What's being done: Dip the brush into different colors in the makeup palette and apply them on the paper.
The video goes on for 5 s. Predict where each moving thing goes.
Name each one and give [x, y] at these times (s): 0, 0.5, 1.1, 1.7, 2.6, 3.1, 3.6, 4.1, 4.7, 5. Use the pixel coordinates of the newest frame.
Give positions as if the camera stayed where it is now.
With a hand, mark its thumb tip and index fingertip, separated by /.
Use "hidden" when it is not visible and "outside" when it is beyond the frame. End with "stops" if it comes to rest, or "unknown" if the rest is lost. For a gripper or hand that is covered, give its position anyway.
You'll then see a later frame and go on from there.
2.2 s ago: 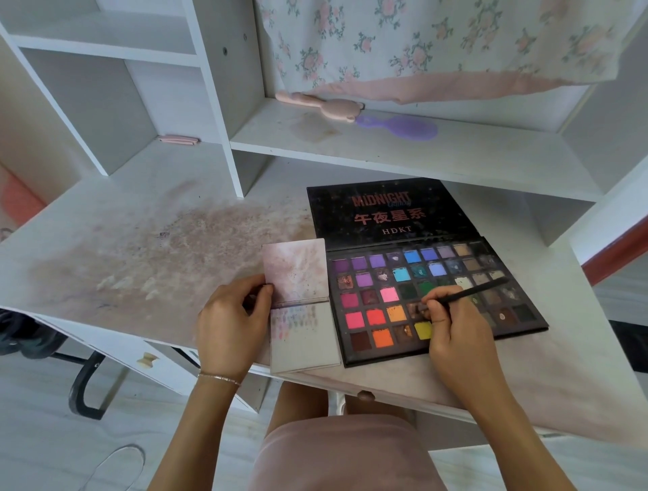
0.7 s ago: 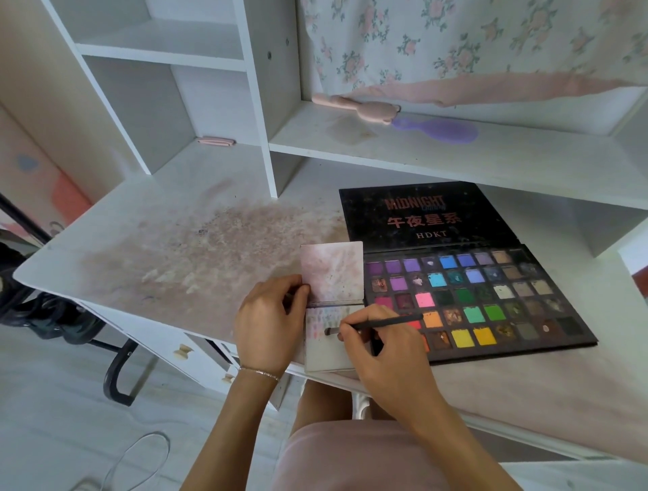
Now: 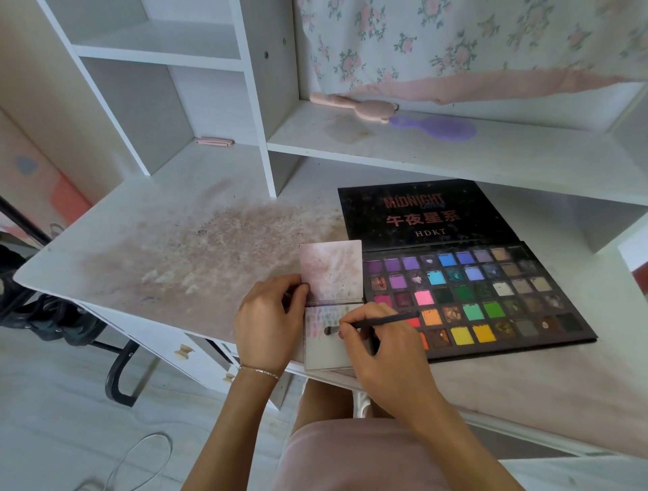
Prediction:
black makeup brush: [372, 322] [371, 325] [371, 322] [430, 315] [540, 324] [538, 324] [540, 325] [525, 331] [388, 330] [384, 329]
right hand: [343, 326]/[337, 323] [342, 329]/[335, 328] [342, 326]/[336, 326] [385, 310]/[378, 308] [492, 312]/[493, 314] [491, 314]/[496, 318] [492, 318]/[495, 321] [474, 314]/[477, 315] [355, 329]/[351, 331] [351, 330]/[347, 328]

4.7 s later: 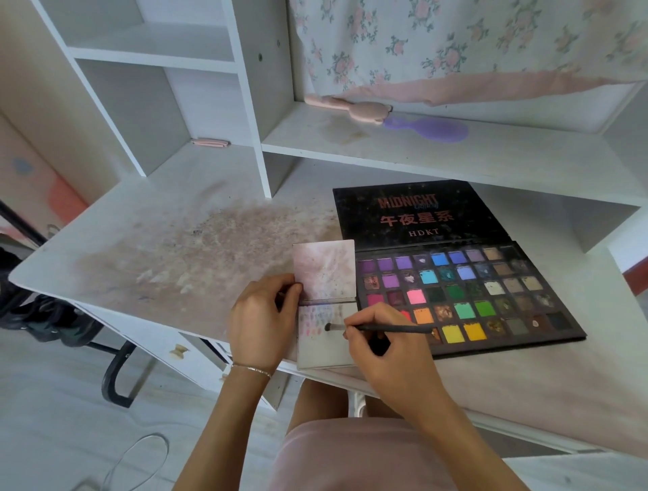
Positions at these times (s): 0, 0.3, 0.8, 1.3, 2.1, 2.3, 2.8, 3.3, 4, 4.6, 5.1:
black makeup brush: [379, 328] [375, 327] [373, 329] [373, 327] [413, 322] [470, 323] [554, 320] [546, 317] [537, 323] [385, 327] [380, 327]
right hand: [347, 328]/[343, 329] [343, 328]/[339, 327] [343, 332]/[340, 330] [344, 330]/[341, 328] [376, 314]/[366, 305] [422, 309]/[419, 302] [508, 307]/[505, 307] [502, 307]/[500, 311] [483, 315]/[482, 315] [354, 326]/[353, 328] [349, 329]/[348, 327]

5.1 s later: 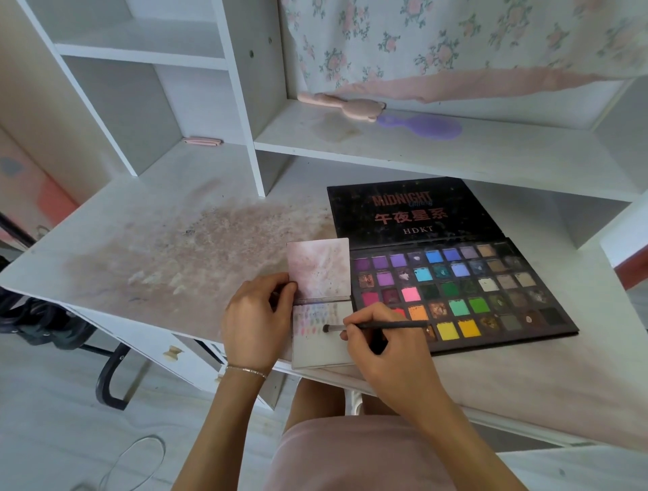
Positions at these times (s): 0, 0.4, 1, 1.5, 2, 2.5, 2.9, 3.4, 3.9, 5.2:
black makeup brush: [376, 325] [374, 326] [375, 325] [374, 322] [374, 322] [443, 322] [563, 312] [560, 311] [559, 312] [381, 327]
right hand: [344, 328]/[343, 326] [345, 332]/[342, 329] [346, 329]/[343, 327] [345, 326]/[344, 324] [344, 325]/[342, 324] [406, 312]/[391, 304] [510, 301]/[505, 296] [515, 301]/[513, 300] [516, 301]/[513, 298] [349, 327]/[345, 322]

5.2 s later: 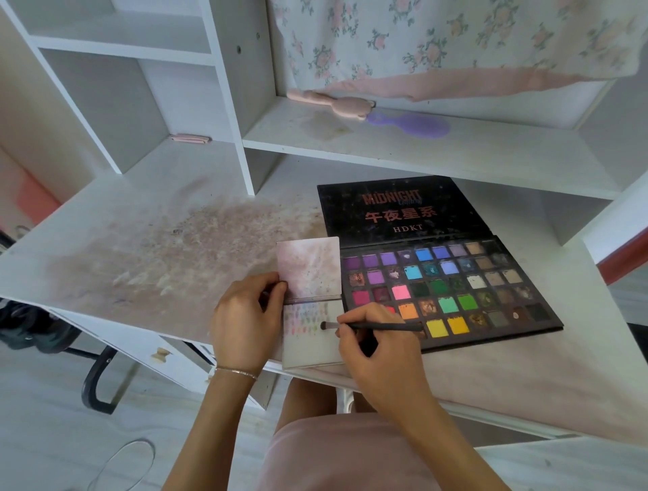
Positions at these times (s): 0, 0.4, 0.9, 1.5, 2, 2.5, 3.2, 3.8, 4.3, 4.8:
black makeup brush: [372, 325] [370, 326] [369, 327] [369, 324] [422, 320] [563, 315] [564, 305] [563, 307] [463, 312] [377, 319]
right hand: [339, 326]/[335, 321] [340, 328]/[336, 324] [339, 328]/[335, 324] [339, 327]/[335, 323] [379, 311]/[378, 311] [518, 301]/[515, 296] [524, 294]/[523, 290] [521, 295]/[521, 290] [417, 303]/[416, 306] [342, 321]/[341, 321]

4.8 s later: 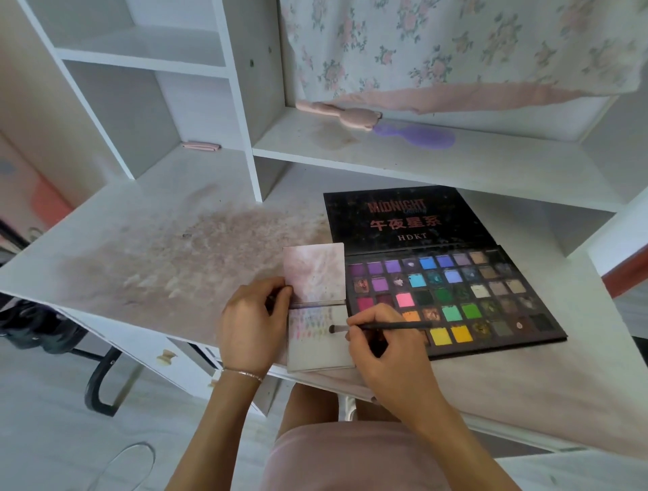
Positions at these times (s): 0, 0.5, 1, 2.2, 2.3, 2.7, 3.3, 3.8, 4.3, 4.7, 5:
black makeup brush: [381, 326] [378, 326] [377, 324] [413, 320] [431, 320] [532, 322] [583, 319] [583, 319] [581, 319] [555, 324] [455, 326]
right hand: [346, 327]/[345, 327] [346, 328]/[343, 327] [346, 327]/[345, 327] [375, 317]/[370, 317] [392, 315]/[389, 315] [487, 311]/[485, 308] [552, 306]/[549, 301] [549, 306]/[547, 300] [545, 305]/[545, 301] [510, 310]/[513, 303] [413, 317]/[412, 315]

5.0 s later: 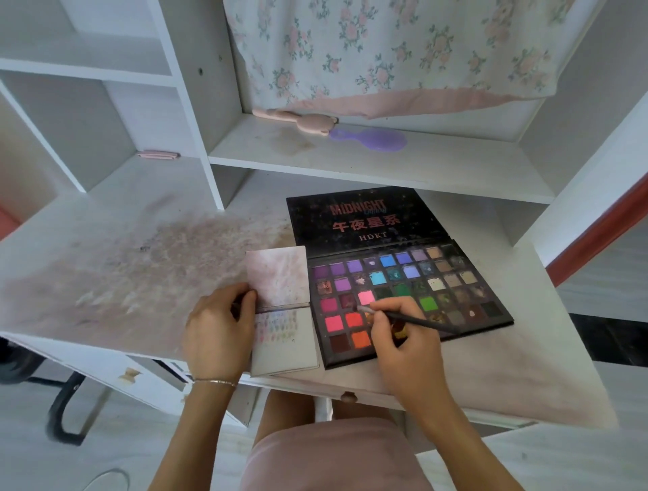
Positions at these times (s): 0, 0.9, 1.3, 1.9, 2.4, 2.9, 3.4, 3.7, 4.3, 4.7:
black makeup brush: [407, 318] [339, 329] [339, 330] [339, 328] [344, 328] [410, 326] [375, 313] [371, 314] stops
right hand: [370, 313]/[367, 311] [309, 332]/[306, 330] [310, 332]/[307, 331] [310, 330]/[307, 330] [314, 332]/[310, 334] [370, 320]/[362, 320] [347, 325]/[340, 332] [344, 327]/[337, 331] [346, 327]/[339, 332] [336, 325]/[329, 326]

